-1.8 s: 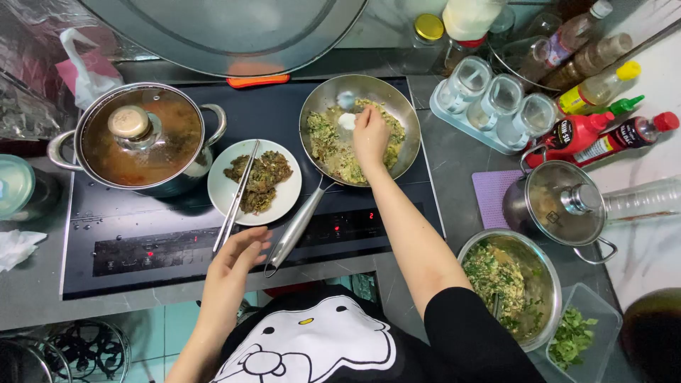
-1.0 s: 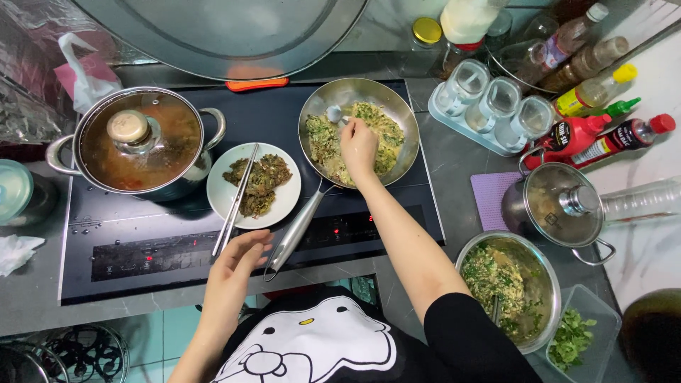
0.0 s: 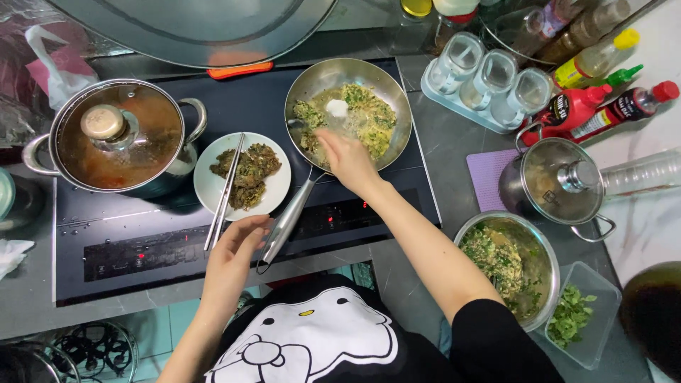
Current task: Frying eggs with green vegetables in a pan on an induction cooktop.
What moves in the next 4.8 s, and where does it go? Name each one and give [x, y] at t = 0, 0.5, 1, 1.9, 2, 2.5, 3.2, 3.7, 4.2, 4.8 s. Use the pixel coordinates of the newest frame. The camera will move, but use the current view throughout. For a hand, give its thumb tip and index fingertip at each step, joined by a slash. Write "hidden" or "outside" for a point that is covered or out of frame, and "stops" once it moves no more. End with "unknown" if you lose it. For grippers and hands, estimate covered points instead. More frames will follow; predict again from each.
metal spoon: [306, 128] [342, 152] [342, 159] [336, 170] [331, 165] [346, 148] [323, 152] [337, 124] [405, 136] outside
left hand: [258, 233]/[266, 220] [259, 233]/[266, 222] [254, 237]/[261, 225] [261, 234]/[267, 222] [262, 233]/[269, 221] [259, 232]/[267, 221] [264, 231]/[272, 218] [259, 231]/[267, 220] [300, 236]/[308, 225] [431, 358]/[436, 354]
right hand: [322, 143]/[316, 132] [362, 160]/[357, 153] [358, 172]/[356, 162] [364, 175]/[357, 172] [361, 170]/[352, 169] [380, 151]/[369, 150] [355, 156]/[346, 155] [367, 134]/[358, 130] [441, 168]/[429, 158] outside

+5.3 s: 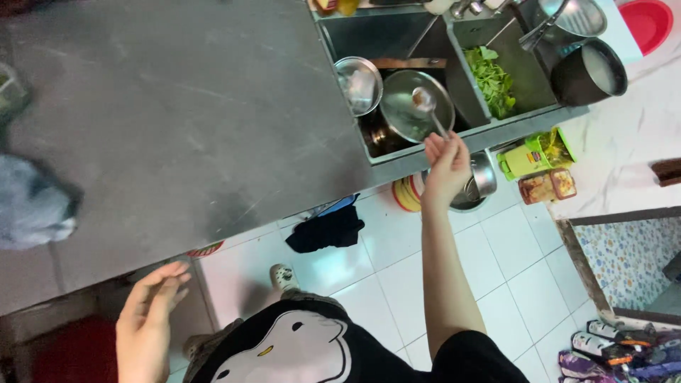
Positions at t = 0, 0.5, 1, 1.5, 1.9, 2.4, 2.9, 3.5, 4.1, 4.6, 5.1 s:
metal spoon: [432, 114] [413, 136] [401, 126] outside outside outside outside outside outside outside outside
left hand: [167, 282]/[175, 270] [235, 231]/[241, 223] [204, 243]/[210, 232] outside outside outside outside outside outside outside outside
right hand: [454, 142]/[449, 133] [425, 158]/[426, 148] [428, 154]/[421, 146] outside outside outside outside outside outside outside outside

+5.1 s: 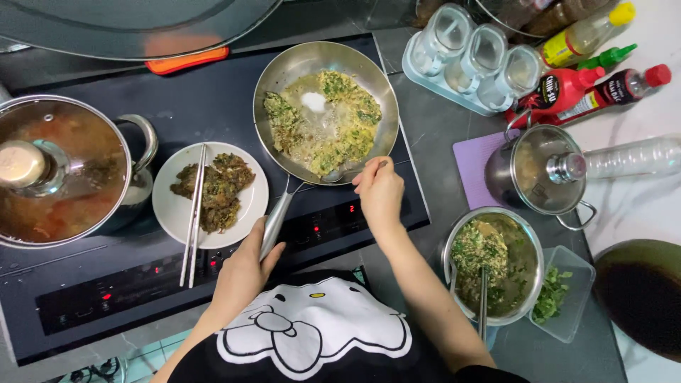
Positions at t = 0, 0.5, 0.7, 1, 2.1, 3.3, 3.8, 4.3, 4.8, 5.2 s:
metal spoon: [344, 172] [351, 167] [340, 168] [358, 171] [360, 106] [384, 114] [386, 132] [371, 132] [343, 119] [332, 127]
left hand: [282, 248]/[262, 217] [282, 249]/[262, 218] [282, 247]/[262, 220] [282, 253]/[272, 246] [279, 256]/[264, 238] [273, 253]/[256, 237] [272, 254]/[255, 236] [272, 253]/[255, 234] [276, 250]/[258, 236] [277, 249]/[258, 240]
right hand: [370, 158]/[367, 167] [381, 158]/[375, 164] [368, 157]/[363, 163] [391, 163]/[384, 167] [380, 133]/[378, 117] [406, 137]/[405, 124] [391, 146]/[392, 138] [381, 150]/[380, 143] [357, 135]/[355, 126] [340, 144]/[339, 133]

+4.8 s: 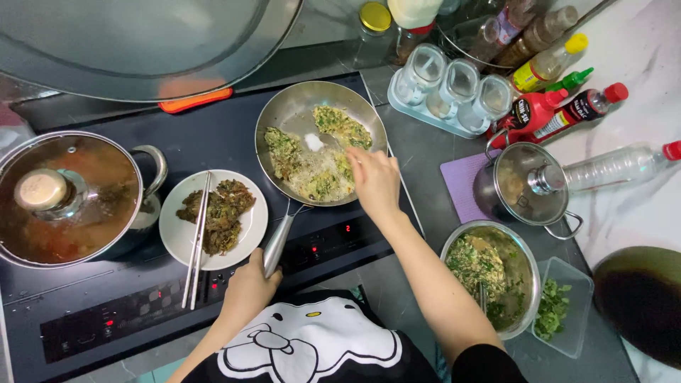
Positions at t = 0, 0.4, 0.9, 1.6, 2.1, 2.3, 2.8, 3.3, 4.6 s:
metal spoon: [338, 146] [329, 153] [326, 148] [338, 143] [332, 151] [340, 151] [329, 146] [333, 159] [332, 146]
left hand: [279, 272]/[262, 259] [280, 271]/[261, 263] [284, 269]/[263, 259] [286, 268]/[266, 241] [286, 269]/[269, 244] [285, 269]/[269, 245] [285, 269]/[268, 243] [283, 271]/[265, 241] [185, 246]/[173, 259]
right hand: [352, 159]/[349, 151] [337, 167]/[335, 158] [338, 158]/[337, 150] [348, 155]/[347, 150] [354, 147]/[351, 147] [360, 145]/[357, 147] [353, 142]/[350, 144] [357, 153]/[355, 155] [355, 145]/[353, 145]

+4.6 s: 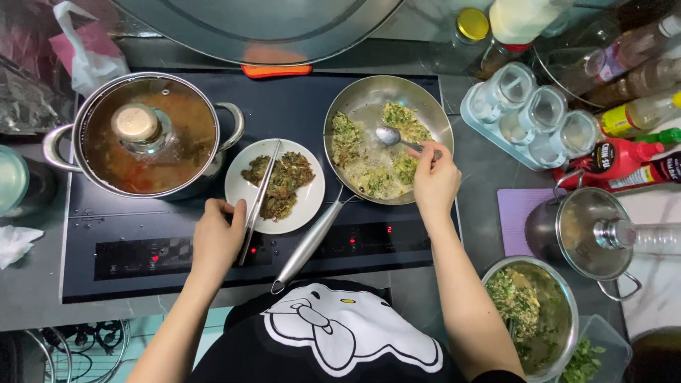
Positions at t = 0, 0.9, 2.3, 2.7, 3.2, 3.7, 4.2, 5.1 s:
metal spoon: [402, 141] [399, 156] [444, 152] [452, 158] [452, 162] [450, 165] [419, 156] [404, 151]
stainless steel frying pan: [388, 139] [393, 138] [398, 137] [400, 136] [405, 136] [405, 136] [400, 134] [395, 137]
left hand: [243, 203]/[229, 213] [333, 239]/[322, 208] [342, 235]/[323, 231] [346, 234]/[329, 232] [359, 243]/[387, 226] [369, 247]/[393, 234] [333, 245]/[332, 209] [325, 252]/[319, 210]
right hand: [427, 145]/[423, 145] [424, 156]/[421, 155] [469, 155]/[464, 154] [476, 159]/[471, 159] [474, 167]/[470, 166] [474, 169]/[470, 168] [427, 160]/[427, 158] [418, 160]/[417, 152]

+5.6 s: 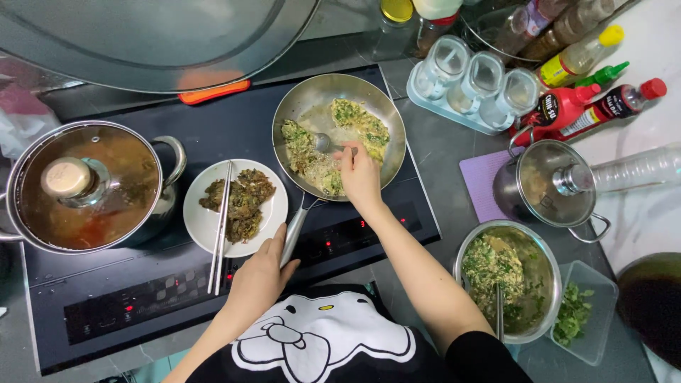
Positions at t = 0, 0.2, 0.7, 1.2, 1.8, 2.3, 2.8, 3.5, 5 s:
metal spoon: [333, 147] [331, 146] [324, 144] [320, 152] [325, 140] [329, 140] [320, 138] [307, 150] [291, 182]
right hand: [347, 149]/[344, 145] [343, 149]/[341, 145] [337, 146]/[335, 141] [334, 150]/[332, 149] [335, 146]/[335, 140] [339, 146]/[338, 138] [332, 144]/[331, 136] [325, 170]/[318, 157] [292, 208]/[290, 191]

